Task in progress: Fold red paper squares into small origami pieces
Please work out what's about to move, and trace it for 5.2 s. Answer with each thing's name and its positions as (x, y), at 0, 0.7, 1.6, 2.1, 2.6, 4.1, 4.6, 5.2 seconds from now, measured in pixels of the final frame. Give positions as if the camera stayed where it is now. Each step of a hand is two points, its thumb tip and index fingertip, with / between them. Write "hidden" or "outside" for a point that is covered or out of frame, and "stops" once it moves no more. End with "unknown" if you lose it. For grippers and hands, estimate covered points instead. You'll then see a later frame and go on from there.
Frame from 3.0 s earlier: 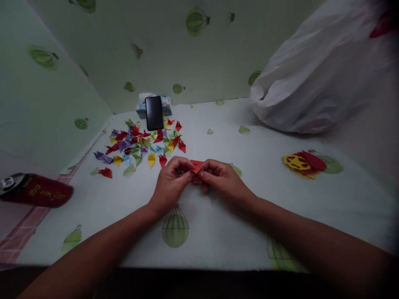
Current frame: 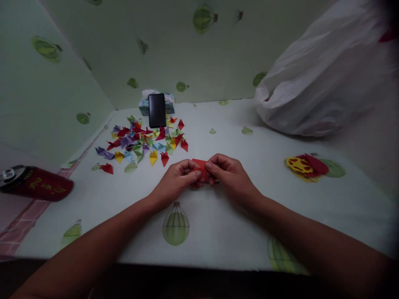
left hand: (205, 172)/(201, 175) (199, 164)/(195, 169) (200, 165)/(197, 171) (201, 166)/(195, 174) (206, 171)/(198, 179) (196, 162)/(193, 164) (195, 165)/(187, 159) (195, 162)/(190, 163)
right hand: (203, 163)/(210, 171) (198, 172)/(205, 177) (200, 170)/(204, 175) (198, 171)/(205, 179) (200, 166)/(204, 175) (203, 165)/(207, 169) (201, 168)/(207, 174) (202, 169)/(207, 175)

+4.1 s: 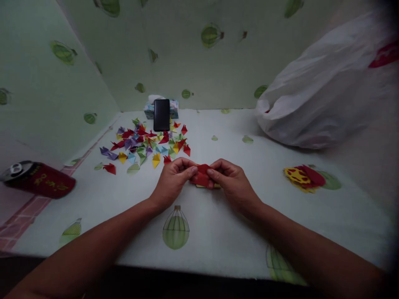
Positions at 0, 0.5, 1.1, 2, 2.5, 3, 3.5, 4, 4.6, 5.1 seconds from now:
left hand: (199, 167)/(196, 168) (198, 169)/(190, 163) (198, 167)/(193, 167) (201, 171)/(195, 168) (205, 171)/(198, 179) (203, 171)/(198, 180) (207, 175)/(201, 183) (205, 174)/(201, 182) (202, 169)/(194, 176) (199, 171)/(196, 178)

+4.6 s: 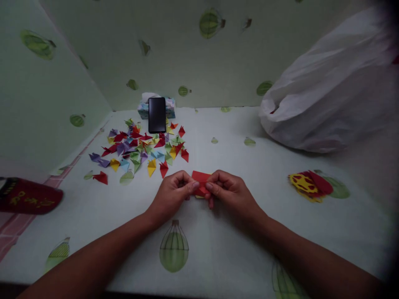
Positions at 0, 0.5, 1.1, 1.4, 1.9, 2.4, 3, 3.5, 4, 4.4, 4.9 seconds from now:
left hand: (201, 182)/(193, 190) (198, 184)/(195, 191) (201, 183)/(198, 192) (201, 183)/(197, 193) (200, 188)/(194, 200) (204, 193)/(197, 201) (197, 175)/(201, 187) (194, 176)/(202, 186) (207, 195)/(205, 183) (200, 192)/(198, 187) (200, 190)/(200, 187)
right hand: (204, 184)/(209, 191) (203, 187)/(207, 196) (205, 180)/(207, 192) (202, 185)/(206, 190) (202, 194)/(195, 195) (200, 198)/(197, 203) (201, 191)/(200, 195) (201, 192)/(200, 193) (205, 189)/(204, 195) (205, 187)/(209, 196) (204, 191)/(208, 195)

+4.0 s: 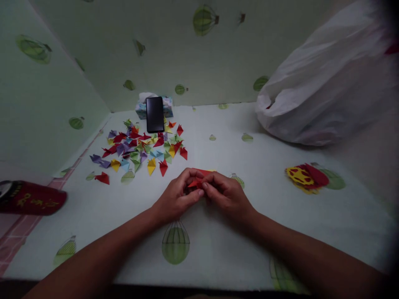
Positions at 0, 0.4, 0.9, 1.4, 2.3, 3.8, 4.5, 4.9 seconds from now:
left hand: (205, 191)/(203, 179) (199, 187)/(197, 183) (199, 186)/(199, 183) (199, 188)/(199, 188) (199, 184)/(198, 186) (197, 182)/(199, 186) (200, 181)/(198, 182) (201, 182)/(199, 183)

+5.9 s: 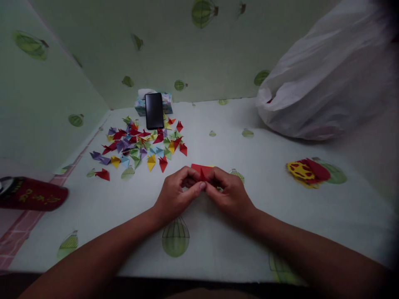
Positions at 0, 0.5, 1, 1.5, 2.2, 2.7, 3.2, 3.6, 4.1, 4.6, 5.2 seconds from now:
left hand: (205, 184)/(200, 183) (200, 182)/(198, 179) (195, 181)/(201, 187) (202, 179)/(198, 180) (199, 179)/(197, 182) (197, 178)/(196, 181) (199, 180)/(198, 180) (201, 180)/(202, 182) (197, 180)/(197, 184) (202, 182)/(200, 185) (198, 180)/(197, 182)
right hand: (203, 184)/(210, 189) (203, 182)/(204, 182) (202, 180)/(205, 181) (202, 182)/(204, 184) (204, 178)/(205, 185) (203, 183)/(202, 186) (203, 178)/(204, 184) (204, 175)/(207, 182) (202, 180)/(205, 186) (205, 176)/(209, 184) (204, 177)/(208, 183)

